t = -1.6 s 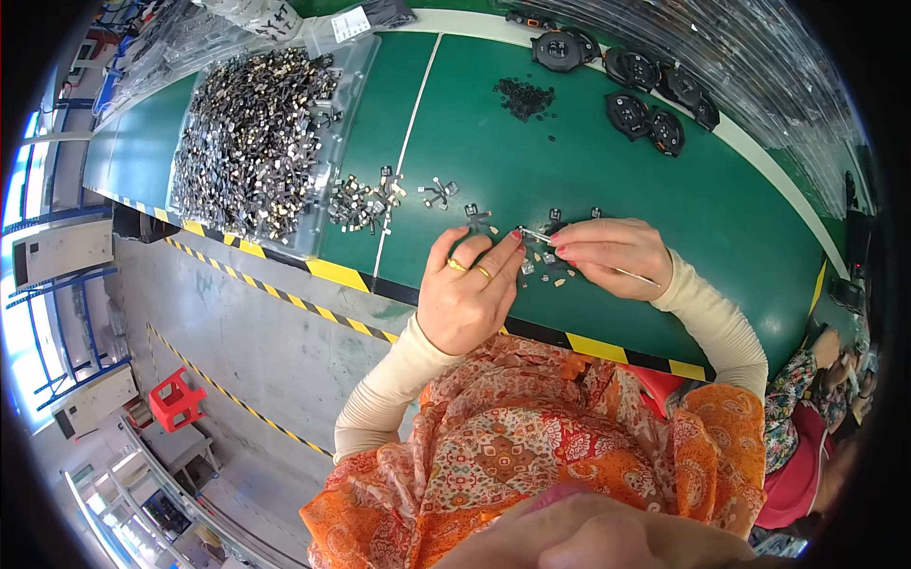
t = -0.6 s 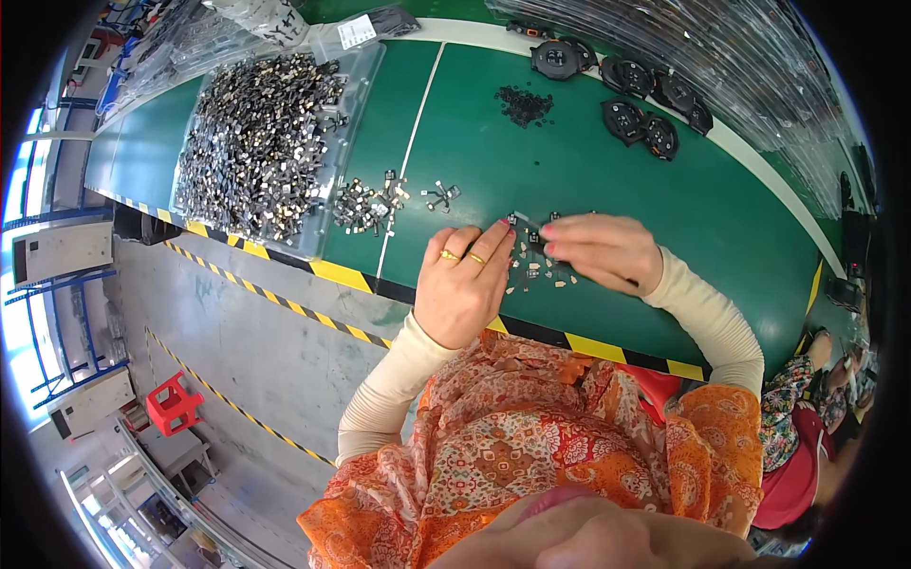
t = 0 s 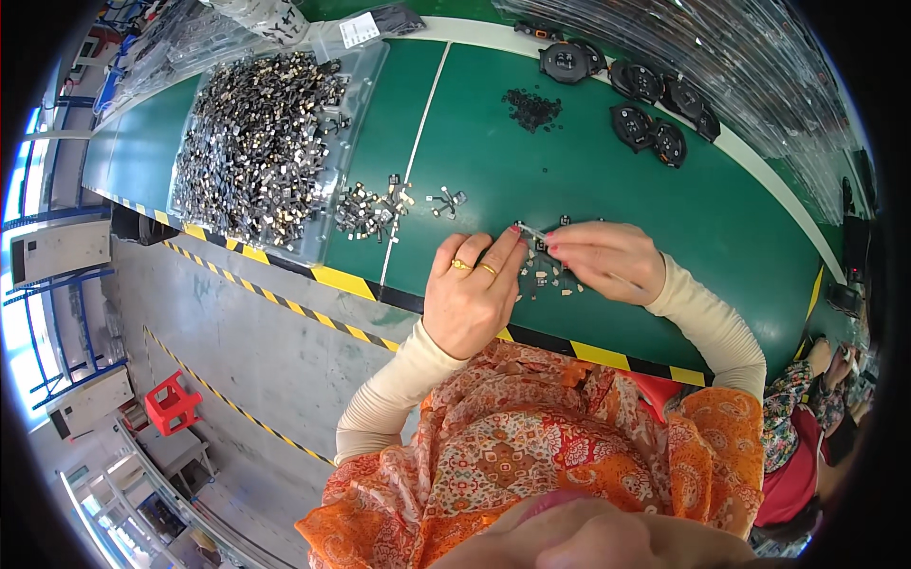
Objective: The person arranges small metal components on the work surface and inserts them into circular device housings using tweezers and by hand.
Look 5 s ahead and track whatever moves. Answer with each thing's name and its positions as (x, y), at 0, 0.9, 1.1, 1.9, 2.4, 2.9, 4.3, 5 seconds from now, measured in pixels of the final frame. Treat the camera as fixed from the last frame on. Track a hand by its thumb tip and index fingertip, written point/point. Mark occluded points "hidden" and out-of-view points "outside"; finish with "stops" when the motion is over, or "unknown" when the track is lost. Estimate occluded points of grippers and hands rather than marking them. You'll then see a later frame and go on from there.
black metal tweezers: (581, 257) (587, 257) (588, 256) (609, 206) (596, 262) (594, 290) (595, 313) (621, 163)
left hand: (503, 273)/(519, 242) (504, 272)/(519, 241) (506, 272)/(517, 241) (493, 261)/(511, 230) (526, 308)/(540, 286) (525, 319)/(532, 293) (527, 317)/(539, 290) (546, 306)/(564, 282)
right hand: (576, 260)/(559, 250) (575, 255)/(560, 248) (575, 250)/(560, 242) (591, 205)/(579, 186) (605, 281)/(585, 271) (593, 305)/(578, 294) (587, 311)/(569, 306) (603, 160)/(590, 139)

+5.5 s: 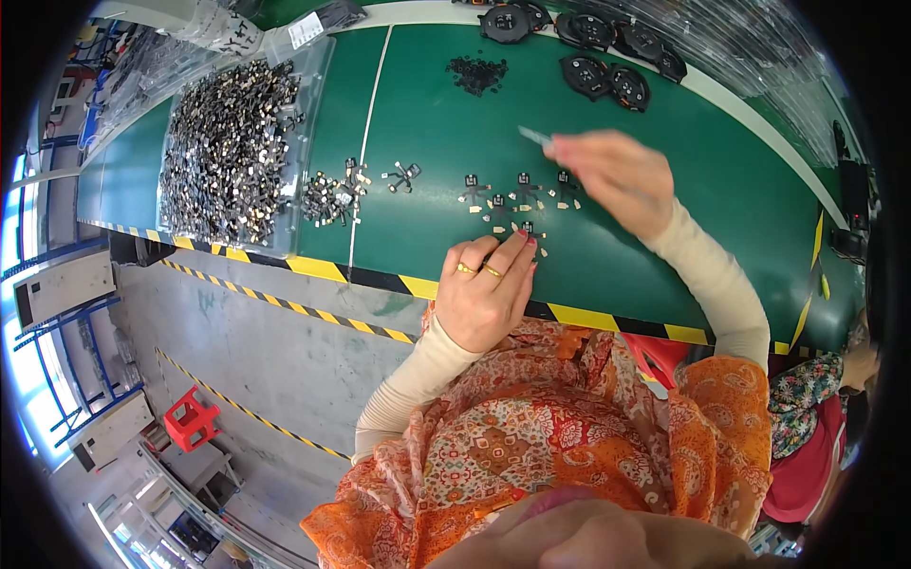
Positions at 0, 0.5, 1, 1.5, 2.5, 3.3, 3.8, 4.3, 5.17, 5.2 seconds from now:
black metal tweezers: (576, 156) (588, 259) (595, 259) (609, 172) (541, 183) (534, 225) (535, 220) (570, 114) (622, 232) (623, 238)
small branched flex component: (565, 186) (565, 186) (565, 186) (565, 186) (565, 186) (565, 186) (565, 186) (565, 186) (561, 209) (566, 211)
small branched flex component: (401, 176) (401, 176) (401, 176) (402, 172) (450, 208) (462, 211) stops
left hand: (520, 267)/(533, 244) (524, 267)/(532, 243) (522, 268)/(532, 245) (427, 202)/(417, 175) (448, 240)/(441, 219) (463, 249)/(462, 223) (457, 244)/(463, 220) (452, 242)/(449, 216) (551, 244)/(561, 214) (551, 247)/(562, 219)
right hand: (586, 174)/(562, 160) (583, 272)/(568, 262) (589, 265)/(572, 252) (590, 167)/(573, 155) (538, 195)/(509, 184) (521, 234)/(497, 221) (522, 227)/(500, 218) (550, 113)/(535, 95) (618, 237)/(603, 222) (616, 242)/(603, 228)

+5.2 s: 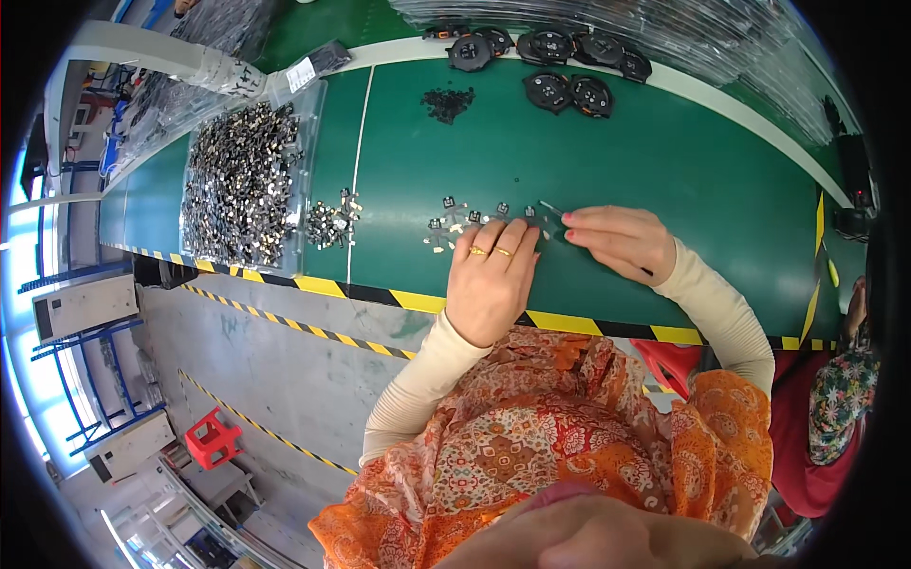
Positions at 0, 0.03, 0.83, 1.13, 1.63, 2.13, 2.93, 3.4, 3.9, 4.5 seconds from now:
black metal tweezers: (596, 236) (598, 241) (599, 243) (600, 244) (601, 244) (605, 254) (689, 162) (691, 151) (687, 145) (688, 144)
round black watch housing: (591, 97) (591, 97) (591, 97) (591, 97) (591, 97) (591, 97) (590, 94) (626, 189) (603, 258) (603, 258)
small branched flex component: (532, 219) (537, 221) (541, 216) (542, 216) (540, 216) (542, 218) (647, 113) (652, 103) (641, 98) (643, 97)
left hand: (531, 255)/(535, 225) (531, 257)/(537, 229) (537, 261)/(542, 225) (534, 261)/(542, 225) (533, 261)/(539, 227) (534, 261)/(541, 228) (589, 124)/(600, 95) (599, 214)/(617, 191) (514, 333)/(516, 307) (526, 240)/(510, 218)
right hand: (594, 241)/(575, 228) (593, 247)/(576, 234) (591, 249)/(574, 238) (590, 247)/(573, 236) (592, 243)/(576, 233) (600, 257)/(584, 248) (680, 153)/(667, 132) (687, 140)/(676, 119) (680, 135)/(668, 114) (679, 131)/(668, 111)

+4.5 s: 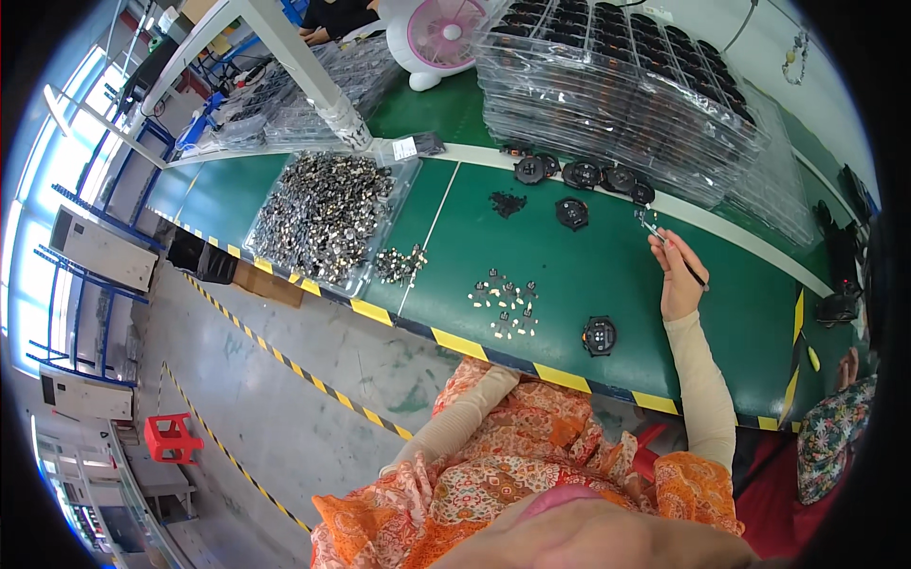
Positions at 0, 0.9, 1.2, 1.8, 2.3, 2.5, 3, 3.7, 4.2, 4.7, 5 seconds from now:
black metal tweezers: (676, 255) (671, 255) (667, 252) (662, 284) (652, 304) (650, 308) (643, 308) (640, 312) (663, 312) (626, 271) (605, 251)
round black watch housing: (598, 336) (598, 336) (598, 336) (598, 336) (589, 336) (589, 334) (590, 332) (591, 334) (591, 334) (683, 280) (695, 272)
small branched flex component: (645, 218) (637, 217) (635, 217) (622, 252) (604, 289) (602, 305) (594, 326) (596, 327) (595, 328) (688, 277) (699, 270)
left hand: (538, 337)/(528, 317) (536, 372)/(533, 353) (521, 395)/(519, 376) (587, 393)/(600, 370) (584, 360)/(594, 335) (583, 364)/(594, 342) (576, 363)/(586, 347) stops
right hand: (670, 244)/(664, 229) (663, 244)/(656, 230) (657, 240)/(650, 226) (655, 278)/(645, 263) (642, 296)/(644, 290) (642, 299)/(649, 294) (634, 305)/(648, 300) (628, 307)/(644, 304) (641, 309)/(641, 299) (692, 301)/(682, 279) (618, 251)/(599, 223)

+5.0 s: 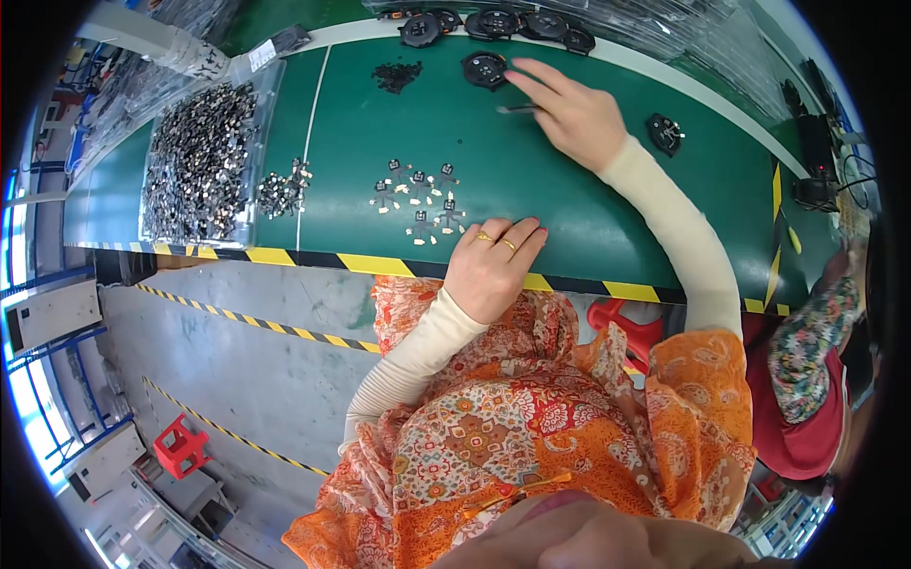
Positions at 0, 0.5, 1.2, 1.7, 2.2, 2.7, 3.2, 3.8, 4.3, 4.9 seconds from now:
black metal tweezers: (538, 111) (620, 194) (507, 205) (512, 203) (526, 175) (598, 196) stops
round black watch housing: (485, 70) (485, 70) (485, 70) (485, 70) (485, 70) (522, 218) stops
small branched flex component: (446, 175) (446, 175) (446, 175) (446, 173) (463, 153) (532, 184) (526, 209) stops
left hand: (525, 252)/(539, 232) (493, 236)/(496, 217) (458, 209)/(456, 183) (459, 199)/(453, 186) (480, 217)/(470, 193) (520, 252)/(530, 231) (527, 251)/(523, 237) (525, 251)/(523, 236) (519, 251)/(521, 235) (518, 249)/(522, 233)
right hand: (556, 109)/(525, 78) (564, 178)/(547, 165) (517, 214)/(489, 203) (519, 213)/(497, 200) (539, 192)/(520, 181) (593, 190)/(603, 182) (587, 198)/(602, 194) (586, 195)/(599, 193) (587, 198)/(599, 197) (584, 195)/(584, 187)

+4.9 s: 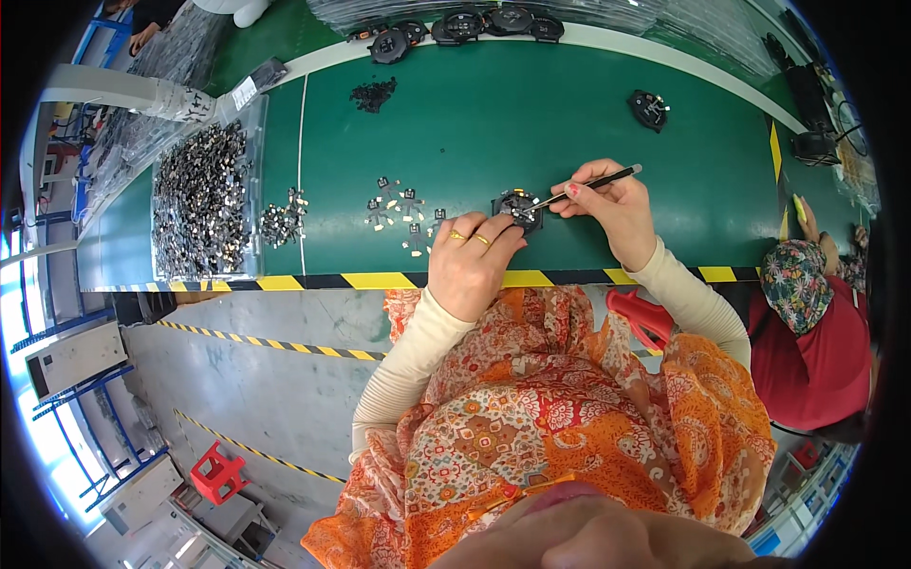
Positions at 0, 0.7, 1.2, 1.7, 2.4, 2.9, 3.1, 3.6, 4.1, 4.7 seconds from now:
black metal tweezers: (584, 189) (567, 194) (559, 210) (583, 210) (614, 211) (590, 199) (589, 200) (585, 196) (588, 230) hidden
round black watch housing: (517, 212) (516, 211) (515, 211) (512, 211) (515, 214) (518, 219) (519, 222) (520, 219) (519, 219) (616, 120)
small branched flex component: (520, 205) (520, 199) (521, 195) (559, 186) (565, 185) (522, 211) (523, 213) (523, 211) (522, 211) (616, 111)
right hand: (574, 185)/(572, 176) (544, 197)/(553, 187) (543, 207)/(548, 198) (625, 212)/(616, 202) (608, 223)/(601, 208) (580, 196)/(590, 190) (579, 196)/(590, 190) (579, 191)/(590, 185) (579, 217)/(561, 193) (632, 151)/(620, 121)

